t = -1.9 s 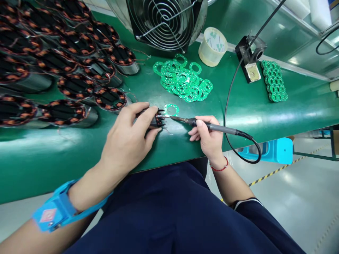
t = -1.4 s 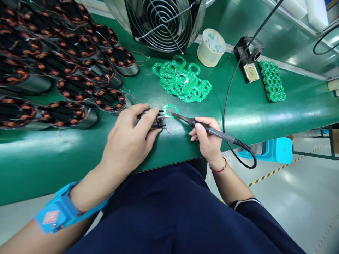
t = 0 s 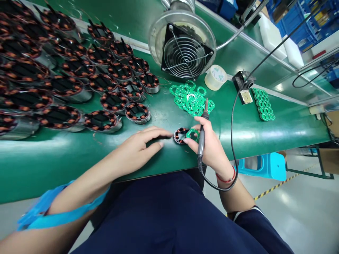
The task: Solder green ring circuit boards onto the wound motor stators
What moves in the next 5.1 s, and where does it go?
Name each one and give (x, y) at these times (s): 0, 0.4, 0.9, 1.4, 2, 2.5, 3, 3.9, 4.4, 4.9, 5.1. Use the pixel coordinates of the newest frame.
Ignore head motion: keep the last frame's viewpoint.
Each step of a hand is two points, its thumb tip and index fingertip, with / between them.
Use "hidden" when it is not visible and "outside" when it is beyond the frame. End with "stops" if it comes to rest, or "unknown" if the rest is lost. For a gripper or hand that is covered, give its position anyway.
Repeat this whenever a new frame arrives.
soldering iron: (202, 134) (179, 124) (190, 135) (195, 135) (183, 127) (183, 140) (204, 144) (185, 127) (185, 135) (204, 141) (207, 147)
copper-wound motor stator: (181, 136) (168, 131) (177, 134) (177, 132) (174, 132) (170, 135) (171, 135) (174, 133) (173, 136) stops
green ring circuit board: (193, 136) (173, 129) (177, 131) (176, 130) (173, 129) (170, 132) (171, 132) (174, 130) (172, 134) stops
left hand: (163, 140)/(171, 136) (173, 134)/(177, 124) (182, 136)/(182, 125) (179, 133)/(184, 118) (159, 133)/(160, 137) (164, 129)/(162, 133) (159, 128)/(157, 131) (167, 139)/(162, 138) (166, 129)/(165, 134) (161, 130)/(159, 136) (161, 131)/(159, 136)
right hand: (183, 140)/(190, 119) (174, 128)/(167, 114) (185, 136)/(178, 120) (184, 135)/(184, 120) (173, 134)/(166, 116) (174, 137)/(164, 127) (192, 142)/(186, 137) (172, 137)/(170, 115) (172, 144)/(165, 126) (193, 141)/(189, 127) (194, 146)/(189, 137)

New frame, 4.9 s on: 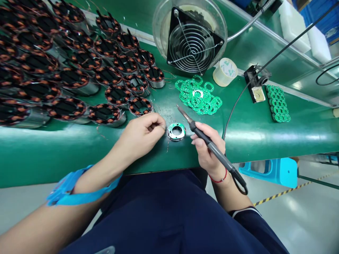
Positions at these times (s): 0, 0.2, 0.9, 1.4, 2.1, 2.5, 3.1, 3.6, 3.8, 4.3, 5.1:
soldering iron: (208, 142) (211, 149) (183, 134) (187, 132) (201, 144) (209, 153) (206, 142) (192, 132) (195, 132) (192, 142) (191, 140)
left hand: (164, 127)/(163, 132) (164, 127)/(162, 133) (163, 128)/(161, 132) (163, 130)/(165, 133) (169, 133)/(164, 136) (168, 135)/(163, 138) (166, 134)/(164, 139) (173, 140)/(167, 122) (178, 142)/(172, 121) (177, 139)/(180, 126) (171, 145)/(174, 126)
right hand: (196, 141)/(192, 125) (197, 147)/(192, 136) (180, 140)/(165, 121) (166, 143)/(171, 119) (189, 143)/(184, 125) (199, 154)/(193, 144) (198, 145)/(197, 126) (175, 138)/(177, 113) (177, 133)/(182, 115) (174, 142)/(182, 124) (175, 140)/(180, 123)

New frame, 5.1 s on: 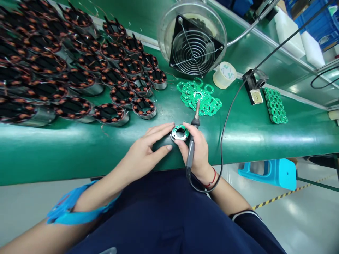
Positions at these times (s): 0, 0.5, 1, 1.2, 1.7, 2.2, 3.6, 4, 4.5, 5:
soldering iron: (192, 140) (210, 130) (214, 130) (219, 132) (218, 131) (212, 115) (209, 144) (204, 144) (205, 142) (207, 141)
copper-wound motor stator: (180, 135) (170, 143) outside outside hidden hidden hidden hidden hidden hidden
green ring circuit board: (180, 133) (170, 142) outside outside hidden hidden hidden hidden hidden hidden
copper-wound motor stator: (25, 112) (25, 112) (25, 112) (25, 112) (25, 112) (120, 148) (152, 134) (157, 129) stops
left hand: (172, 144)/(175, 126) (175, 147)/(178, 135) outside outside outside (111, 162)/(118, 144) (156, 139)/(159, 123) (158, 135)/(162, 120) stops
right hand: (177, 140)/(182, 123) (196, 130)/(203, 116) (203, 124)/(210, 117) (205, 124)/(213, 118) (208, 125)/(212, 119) (201, 115)/(206, 103) (194, 138)/(193, 126) (194, 141)/(195, 137) (194, 138)/(194, 136) (197, 138)/(198, 124)

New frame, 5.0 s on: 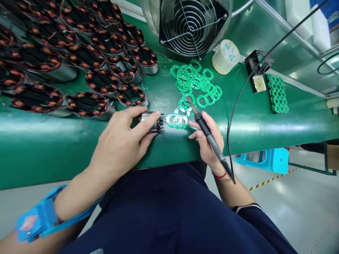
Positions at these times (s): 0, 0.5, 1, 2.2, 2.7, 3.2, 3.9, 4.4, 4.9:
soldering iron: (208, 134) (202, 131) (190, 136) (198, 132) (196, 130) (198, 128) (183, 126) (206, 138) (207, 140)
copper-wound motor stator: (152, 122) (164, 135) (168, 133) (182, 132) (175, 135) (174, 133) (172, 131) stops
green ring circuit board: (179, 122) (179, 122) (180, 135) (183, 129) (174, 132) (174, 129) (171, 128) (172, 126) (171, 125)
left hand: (152, 128)/(157, 113) (164, 141)/(164, 124) (154, 135)/(169, 125) (181, 135)/(186, 124) (171, 144)/(182, 132) (173, 138)/(172, 110) (168, 126)/(165, 129) (158, 127)/(155, 130) (158, 126)/(155, 129)
right hand: (197, 132)/(197, 116) (182, 127)/(186, 110) (174, 145)/(177, 121) (187, 135)/(183, 115) (182, 136)/(180, 118) (181, 136)/(180, 115) (168, 137)/(158, 120) (191, 137)/(185, 122) (195, 139)/(189, 124)

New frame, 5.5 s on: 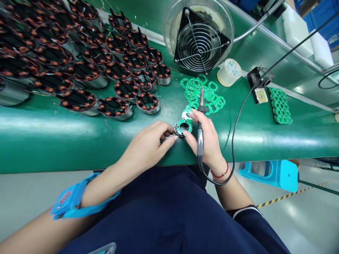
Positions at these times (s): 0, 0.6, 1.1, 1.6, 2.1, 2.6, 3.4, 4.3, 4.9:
soldering iron: (201, 127) (187, 137) (211, 147) (209, 147) (187, 131) (184, 132) (211, 151) (208, 144) (211, 147)
copper-wound motor stator: (183, 130) (176, 134) (178, 133) (177, 133) (177, 133) (174, 136) stops
green ring circuit board: (183, 127) (177, 132) stops
left hand: (174, 136)/(171, 137) (172, 128)/(169, 131) (165, 128)/(164, 131) (165, 127)/(164, 131) (167, 128)/(164, 128) (169, 130)/(167, 133) (165, 131)/(164, 135) (165, 130)/(163, 134) (167, 128)/(163, 136)
right hand: (182, 133)/(186, 110) (176, 138)/(166, 125) (197, 145)/(192, 136) (196, 145)/(193, 137) (181, 138)/(171, 117) (167, 145)/(165, 124) (196, 150)/(192, 139) (196, 139)/(195, 128) (192, 143)/(195, 138)

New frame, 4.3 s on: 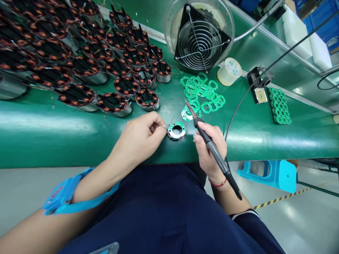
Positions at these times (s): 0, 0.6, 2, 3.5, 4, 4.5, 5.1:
soldering iron: (208, 141) (211, 145) (197, 136) (216, 127) (220, 132) (204, 118) (189, 120)
copper-wound motor stator: (176, 132) (176, 132) (176, 132) outside hidden hidden hidden
green ring circuit board: (176, 129) (177, 130) (178, 129) outside hidden hidden hidden
copper-wound motor stator: (11, 86) (11, 86) (11, 86) (11, 86) (11, 86) (76, 109) (136, 131)
left hand: (165, 127)/(163, 132) (167, 125)/(163, 133) (181, 136)/(182, 123) (1, 128)/outside (14, 103)/outside unknown
right hand: (196, 136)/(195, 125) (192, 140)/(195, 135) (185, 133)/(190, 119) (204, 122)/(212, 112) (209, 123)/(213, 115) (193, 120)/(192, 108) (189, 122)/(175, 112)

